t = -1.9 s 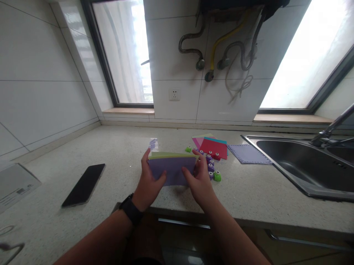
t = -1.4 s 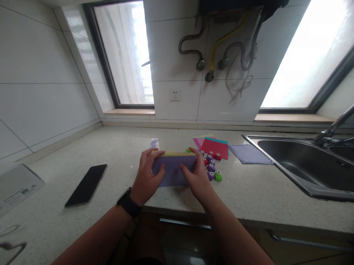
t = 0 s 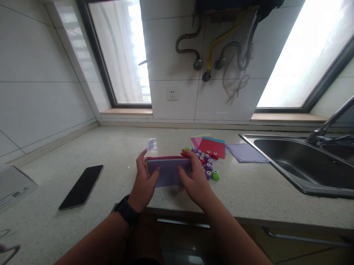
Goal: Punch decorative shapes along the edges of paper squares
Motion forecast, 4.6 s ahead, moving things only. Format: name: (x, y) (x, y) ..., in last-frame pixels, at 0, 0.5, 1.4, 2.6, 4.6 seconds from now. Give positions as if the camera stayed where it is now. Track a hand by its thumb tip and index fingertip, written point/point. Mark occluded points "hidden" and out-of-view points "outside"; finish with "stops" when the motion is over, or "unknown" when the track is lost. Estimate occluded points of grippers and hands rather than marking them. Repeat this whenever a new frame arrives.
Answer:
stack of paper squares with lavender top: (169, 172) (170, 170) (170, 170) (182, 139) (180, 140)
left hand: (158, 166)/(147, 151) (162, 171)/(154, 157) (163, 175)/(157, 163) (177, 136)/(174, 135) (99, 138)/(99, 134)
right hand: (181, 167)/(182, 151) (179, 168)/(185, 154) (178, 173)/(182, 162) (243, 181)/(245, 172) (242, 181)/(239, 175)

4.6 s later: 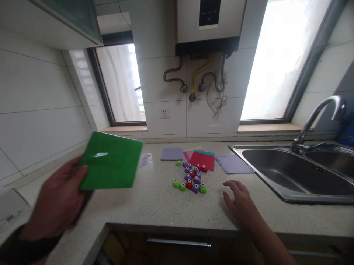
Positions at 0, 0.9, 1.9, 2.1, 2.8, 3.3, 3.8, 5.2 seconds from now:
plastic-wrapped pack of colored paper: (112, 161) (174, 229) (192, 229) (202, 211) (190, 217) (184, 215) (181, 214) (182, 246)
right hand: (224, 193)/(222, 187) (200, 248)/(189, 237) (211, 242)/(205, 229) (212, 226)/(213, 213) (206, 231)/(206, 217) (211, 226)/(213, 209) (208, 225)/(210, 209) (206, 249)/(199, 226)

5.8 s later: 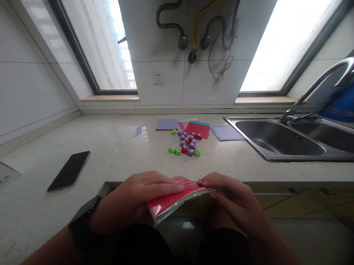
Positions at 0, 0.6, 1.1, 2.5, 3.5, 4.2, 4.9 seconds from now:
plastic-wrapped pack of colored paper: (178, 196) (170, 193) (176, 200) (183, 204) (190, 203) (191, 206) (192, 210)
left hand: (167, 205)/(187, 189) (156, 199)/(172, 193) (163, 205)/(178, 206) (172, 216)/(171, 222) (174, 249)/(181, 223) (180, 226)/(182, 228) (182, 231)/(182, 237)
right hand: (209, 193)/(203, 185) (212, 206)/(204, 204) (205, 197)/(195, 168) (204, 209)/(197, 177) (209, 200)/(201, 176) (210, 199)/(202, 177) (211, 203)/(202, 179)

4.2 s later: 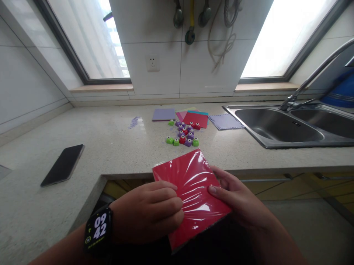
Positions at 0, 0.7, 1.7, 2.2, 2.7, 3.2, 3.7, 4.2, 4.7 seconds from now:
plastic-wrapped pack of colored paper: (189, 196) (190, 200) (190, 197) (193, 193) (192, 193) (186, 203) (198, 192) (205, 191) (207, 202)
left hand: (178, 217)/(180, 218) (180, 221)/(180, 226) (183, 223)/(182, 229) (188, 223)/(189, 228) (186, 229)/(188, 232) (198, 253)/(188, 256) (194, 238)/(192, 239) (205, 254)/(205, 256) outside
right hand: (209, 188)/(200, 167) (210, 192)/(200, 169) (208, 190)/(198, 170) (210, 187)/(201, 168) (211, 186)/(202, 167) (206, 196)/(196, 175) (216, 191)/(206, 172) (224, 187)/(213, 168) (227, 197)/(212, 172)

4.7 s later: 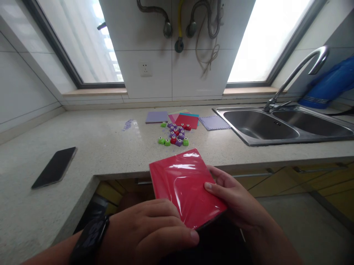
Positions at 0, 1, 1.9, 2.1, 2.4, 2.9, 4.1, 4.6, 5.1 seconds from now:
plastic-wrapped pack of colored paper: (186, 188) (188, 174) (188, 179) (183, 183) (186, 182) (185, 185) (188, 184) (188, 170) (178, 180)
left hand: (180, 250)/(197, 242) (169, 184)/(162, 185) (171, 184)/(160, 181) (172, 178)/(157, 183) (164, 170)/(160, 185) (165, 184)/(149, 190) (156, 167)/(161, 171) (161, 177)/(166, 159) (158, 178)/(166, 165)
right hand: (205, 184)/(195, 166) (203, 179)/(203, 163) (201, 180)/(198, 168) (196, 183)/(194, 170) (204, 180)/(200, 168) (201, 180)/(196, 172) (208, 178)/(201, 165) (205, 178)/(204, 166) (191, 186)/(187, 177)

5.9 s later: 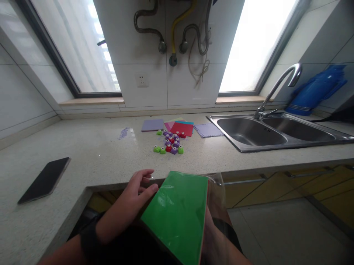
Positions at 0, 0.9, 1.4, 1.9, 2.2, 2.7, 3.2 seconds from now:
plastic-wrapped pack of colored paper: (178, 212) (159, 176) (157, 172) (143, 164) (139, 164) (141, 164) (154, 169)
single green paper square: hidden hidden (160, 169) (199, 137) (192, 120) (183, 124) (182, 120)
left hand: (156, 186)/(158, 176) (144, 175)/(150, 171) (143, 172)/(148, 169) (131, 166)/(132, 159) (130, 164)/(131, 160) (130, 162)/(133, 162) (143, 170)/(145, 166)

